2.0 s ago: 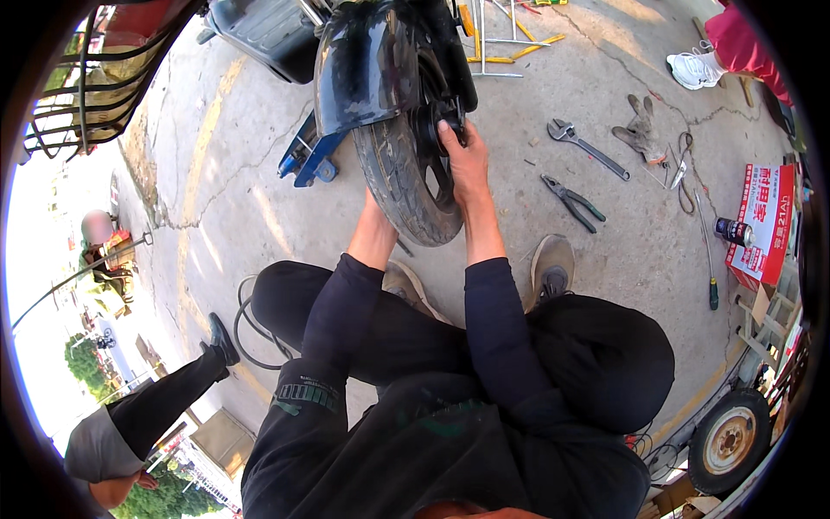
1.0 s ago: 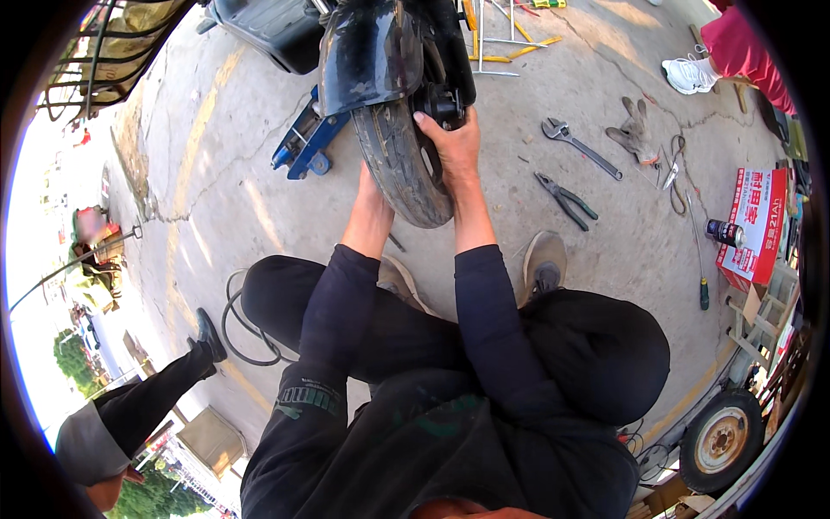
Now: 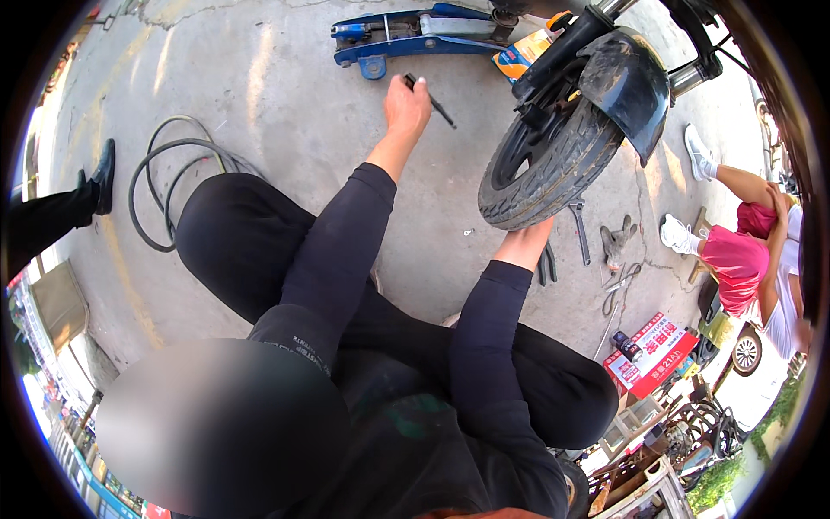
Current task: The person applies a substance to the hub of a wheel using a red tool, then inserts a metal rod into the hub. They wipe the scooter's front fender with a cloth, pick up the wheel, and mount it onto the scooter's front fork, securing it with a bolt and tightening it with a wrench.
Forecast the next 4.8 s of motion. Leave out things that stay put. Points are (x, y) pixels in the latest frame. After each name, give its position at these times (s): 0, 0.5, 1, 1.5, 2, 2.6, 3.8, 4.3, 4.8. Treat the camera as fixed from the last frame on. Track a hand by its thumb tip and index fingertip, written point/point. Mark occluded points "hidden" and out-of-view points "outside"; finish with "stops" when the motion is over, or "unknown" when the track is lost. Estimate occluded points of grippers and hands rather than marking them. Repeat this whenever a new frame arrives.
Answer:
black scooter wheel with tire: (547, 158) (546, 152) (549, 155) (542, 158) (530, 161) (503, 131) (485, 113) (478, 100) (478, 97)
dark metal axle rod: (432, 103) (475, 75) (484, 79) (481, 84) (491, 86) hidden hidden hidden hidden
left hand: (421, 81)/(409, 85) (462, 59)/(464, 63) (473, 63)/(473, 67) (464, 66)/(462, 74) (481, 71)/(475, 75) (476, 32)/(468, 33) (476, 69)/(468, 76) (467, 67)/(459, 56) (460, 61)/(458, 53)
right hand: (558, 142)/(563, 132) (559, 141)/(561, 128) (560, 149)/(561, 133) (569, 156)/(556, 138) (549, 137)/(553, 132) (532, 128)/(538, 124) (525, 119)/(542, 117) (526, 115)/(535, 115) (525, 113)/(534, 114)

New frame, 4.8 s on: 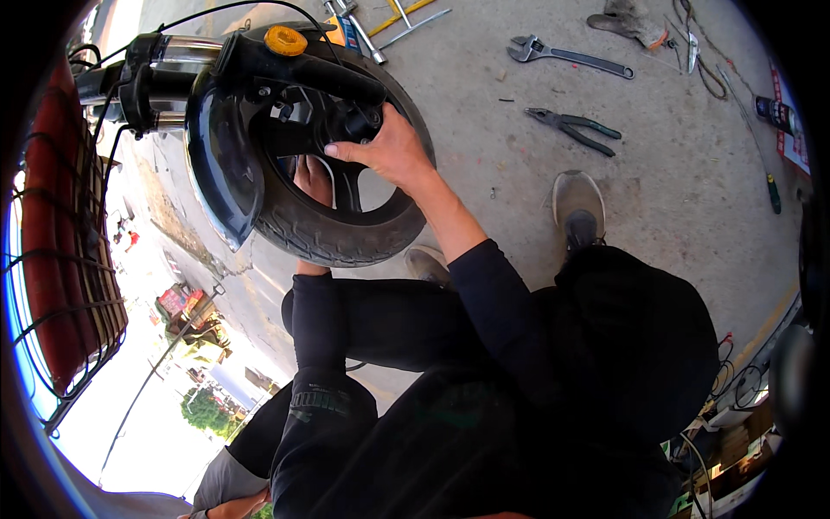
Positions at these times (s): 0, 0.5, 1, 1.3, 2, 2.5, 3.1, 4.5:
black scooter wheel with tire: (335, 162) (342, 161) (339, 168) (339, 166) (333, 169) (337, 167) (352, 173) (357, 171)
left hand: (309, 157)/(308, 148) (327, 151)/(320, 136) (324, 143)/(310, 126) (327, 135)/(311, 118) (318, 125)/(303, 110) (321, 121)/(310, 105) (321, 153)/(313, 135) (322, 153)/(319, 131)
right hand: (333, 154)/(363, 106) (346, 147)/(368, 101) (342, 156)/(356, 109) (345, 154)/(358, 109) (336, 154)/(353, 112) (338, 150)/(357, 109) (460, 94)/(402, 100) (385, 149)/(389, 116)

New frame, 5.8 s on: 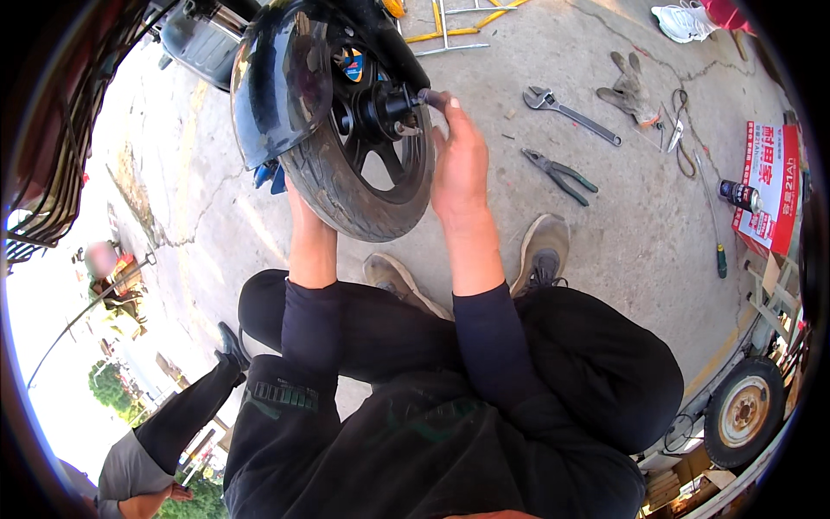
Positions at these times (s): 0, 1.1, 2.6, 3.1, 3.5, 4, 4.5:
gray work glove rag: (628, 92) (628, 92) (628, 92) (628, 92) (628, 92) (627, 86) (575, 88)
left hand: (304, 124)/(307, 103) (264, 152)/(292, 123) (317, 142)/(307, 120) (314, 144)/(307, 121) (304, 144)/(302, 116) (292, 152)/(285, 124) (313, 134)/(311, 110)
right hand: (455, 101)/(426, 91) (421, 120)/(427, 112) (409, 55)/(378, 3) (404, 73)/(365, 21) (428, 122)/(399, 93) (626, 112)/(635, 87) (581, 85)/(579, 84)

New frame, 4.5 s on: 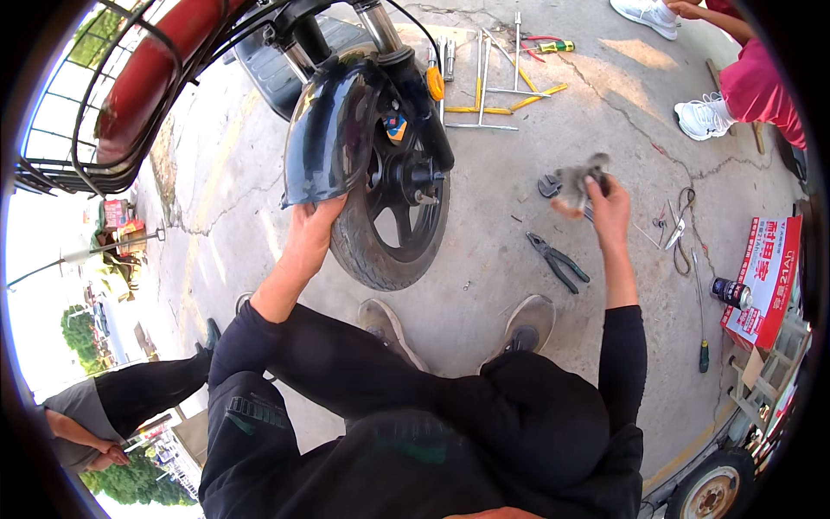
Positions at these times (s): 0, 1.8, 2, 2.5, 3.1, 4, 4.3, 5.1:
gray work glove rag: (582, 182) (432, 111) (428, 105) (431, 92) (437, 103) (443, 63) (402, 58) (409, 61)
left hand: (345, 182)/(348, 160) (353, 208)/(350, 175) (353, 212)/(345, 174) (352, 209)/(347, 175) (350, 212)/(347, 178) (346, 207)/(342, 172) (348, 204)/(345, 172) (356, 195)/(345, 159)
right hand: (590, 178)/(590, 176) (431, 164)/(416, 116) (421, 153)/(416, 98) (416, 140)/(409, 87) (430, 146)/(414, 105) (461, 69)/(442, 64) (441, 82)/(429, 67) (424, 79)/(432, 80)

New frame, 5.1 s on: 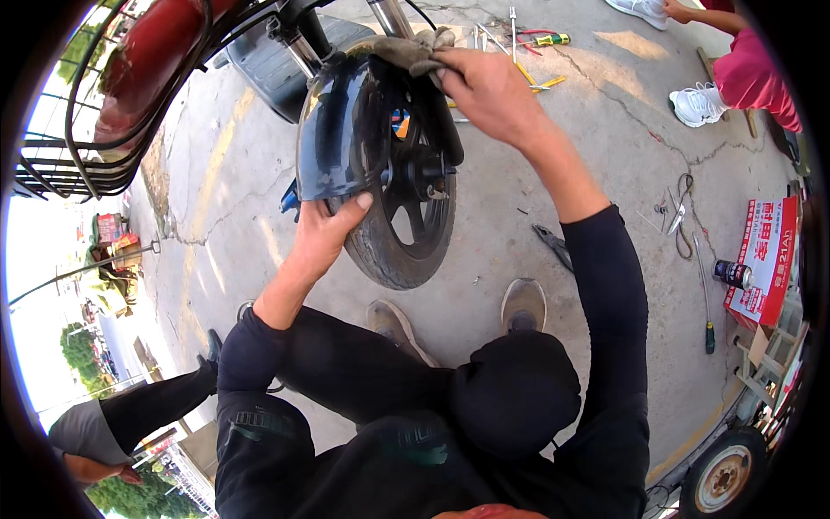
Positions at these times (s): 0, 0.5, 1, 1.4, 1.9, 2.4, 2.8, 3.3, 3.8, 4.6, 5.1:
black scooter wheel with tire: (402, 205) (397, 214) (401, 213) (396, 220) (395, 219) (393, 222) (384, 245) (394, 224) (395, 223) (384, 213) (385, 214)
gray work glove rag: (415, 54) (419, 93) (456, 97) (444, 88) (429, 88) (449, 75) (387, 86) hidden hidden hidden hidden
left hand: (366, 194)/(351, 158) (359, 198)/(346, 163) (358, 196)/(344, 160) (366, 198)/(347, 159) (376, 213)/(358, 167) (379, 198)/(360, 150) (375, 204)/(354, 153) (372, 196)/(352, 150) (368, 198)/(348, 156) (346, 157)/(364, 149) (370, 154)/(386, 148)
right hand: (431, 73)/(437, 74) (422, 137)/(423, 101) (416, 146)/(418, 104) (397, 160)/(416, 98) (422, 96)/(412, 51) (411, 123)/(421, 86) (363, 175)/(354, 124) (388, 152)/(382, 103) (382, 139)/(380, 88) (294, 102)/(306, 91) unknown

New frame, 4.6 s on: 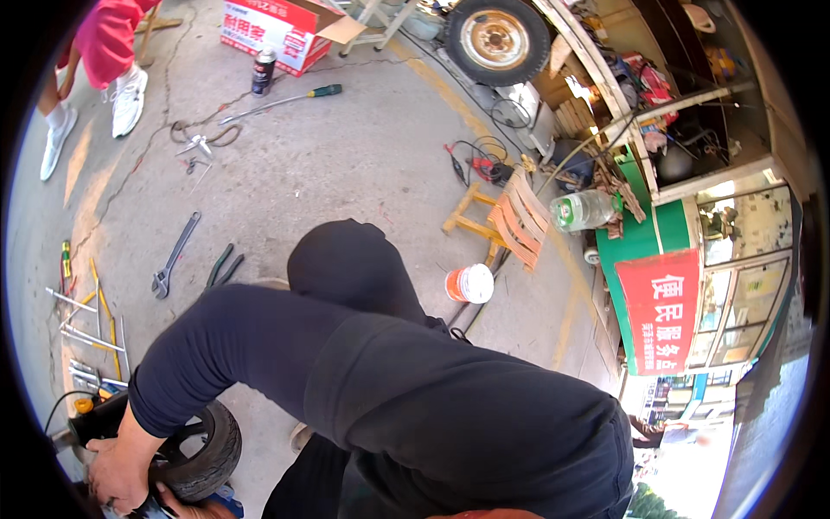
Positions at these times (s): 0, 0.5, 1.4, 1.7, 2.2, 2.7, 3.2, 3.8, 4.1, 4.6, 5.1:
black scooter wheel with tire: (197, 452) (200, 449) (198, 451) (197, 463) (172, 446) (172, 442) (172, 439) (176, 445) (180, 457) (184, 448) (174, 445)
gray work glove rag: hidden hidden (70, 435) (124, 463) (244, 361) (201, 378) (205, 229) (251, 234) stops
small metal axle nut: hidden hidden hidden hidden (182, 176) (182, 176) (182, 176) (203, 166) (194, 172) (161, 232) (130, 331)
left hand: (157, 479)/(153, 462) (153, 459)/(150, 443) (157, 453)/(137, 462) (158, 464)/(142, 466) (157, 473)/(149, 469) (161, 482)/(152, 479) (161, 481)/(150, 477) (202, 508)/(193, 503) (209, 516)/(203, 511) (172, 467)/(162, 473) (178, 471)/(165, 469)

